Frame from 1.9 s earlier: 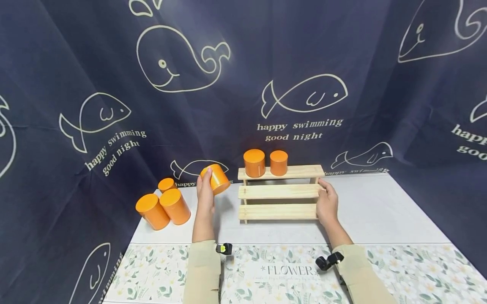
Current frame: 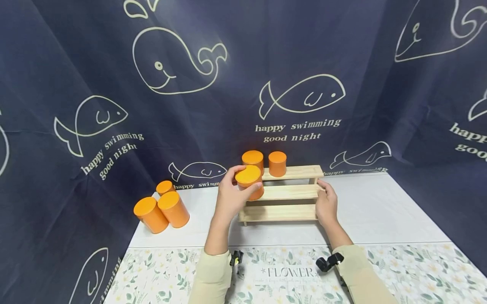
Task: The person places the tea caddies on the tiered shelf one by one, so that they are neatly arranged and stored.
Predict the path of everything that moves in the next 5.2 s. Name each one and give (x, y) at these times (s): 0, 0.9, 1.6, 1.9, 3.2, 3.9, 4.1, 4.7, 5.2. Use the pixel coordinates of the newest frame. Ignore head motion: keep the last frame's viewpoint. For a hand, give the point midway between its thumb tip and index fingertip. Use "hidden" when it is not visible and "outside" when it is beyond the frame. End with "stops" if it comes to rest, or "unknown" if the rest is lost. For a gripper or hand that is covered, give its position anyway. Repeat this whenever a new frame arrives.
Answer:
short wide orange tea caddy: (250, 182) (278, 184) (292, 181) (298, 178) (305, 168) (304, 164) stops
left hand: (258, 176) (286, 179) (301, 179) (307, 177) (314, 166) (312, 163) (312, 161) (311, 159) (313, 156)

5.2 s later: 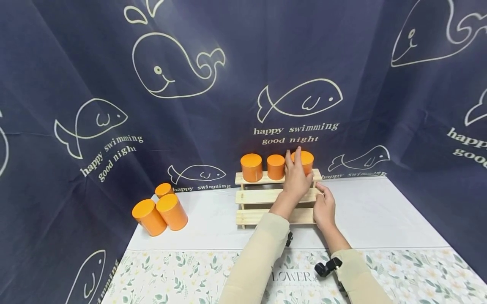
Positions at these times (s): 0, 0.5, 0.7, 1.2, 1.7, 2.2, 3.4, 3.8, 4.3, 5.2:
left hand: (311, 159) (310, 163) (310, 166) (309, 172) (306, 178) (303, 182) (282, 190) (271, 187) (252, 182) (223, 180)

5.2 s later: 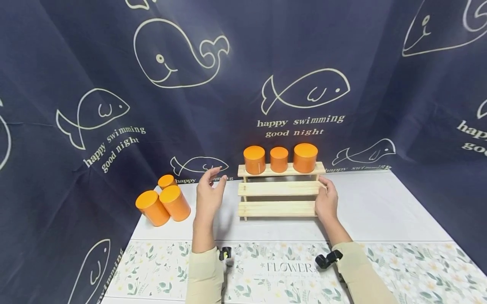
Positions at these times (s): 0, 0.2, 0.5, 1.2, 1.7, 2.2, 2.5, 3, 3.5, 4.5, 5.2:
left hand: (226, 173) (219, 173) (210, 173) (197, 177) (185, 183) (180, 187) (178, 189) (180, 189) (181, 189) (184, 193) (187, 194)

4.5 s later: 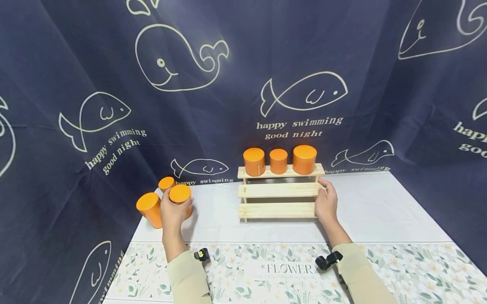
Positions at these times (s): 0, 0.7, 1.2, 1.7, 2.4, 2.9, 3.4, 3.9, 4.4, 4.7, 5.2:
tall orange tea caddy: (181, 202) (183, 201) (190, 195) (198, 190) (209, 187) (217, 184) (222, 183) (236, 182) (248, 182) (252, 183) (254, 182)
left hand: (185, 194) (187, 196) (193, 189) (201, 184) (212, 179) (218, 176) (224, 174) (239, 173) (252, 173) (256, 174) (259, 173)

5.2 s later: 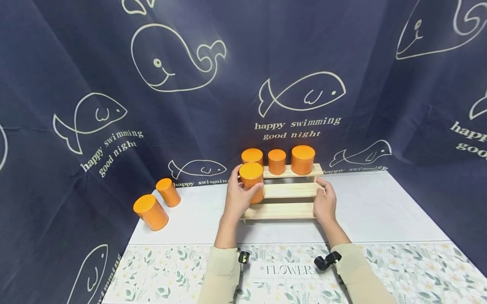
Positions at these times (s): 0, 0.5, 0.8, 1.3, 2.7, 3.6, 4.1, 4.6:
left hand: (257, 174) (258, 175) (258, 176) (258, 177) (239, 180) (201, 179) (179, 182) (152, 190)

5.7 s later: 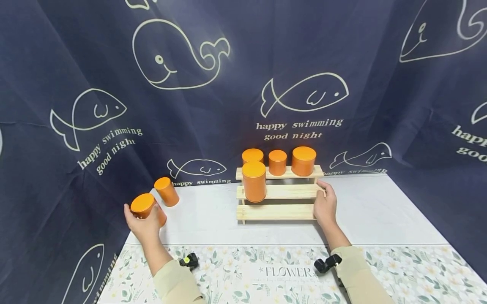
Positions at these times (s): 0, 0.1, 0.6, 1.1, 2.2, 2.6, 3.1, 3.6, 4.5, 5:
tall orange tea caddy: (149, 211) (149, 211) (149, 211) (149, 209) (155, 206) (158, 207) (161, 205) (164, 203) (172, 199) (174, 197)
left hand: (142, 207) (142, 208) (145, 209) (141, 206) (144, 202) (145, 199) (150, 194) (153, 191) (163, 184) (168, 181)

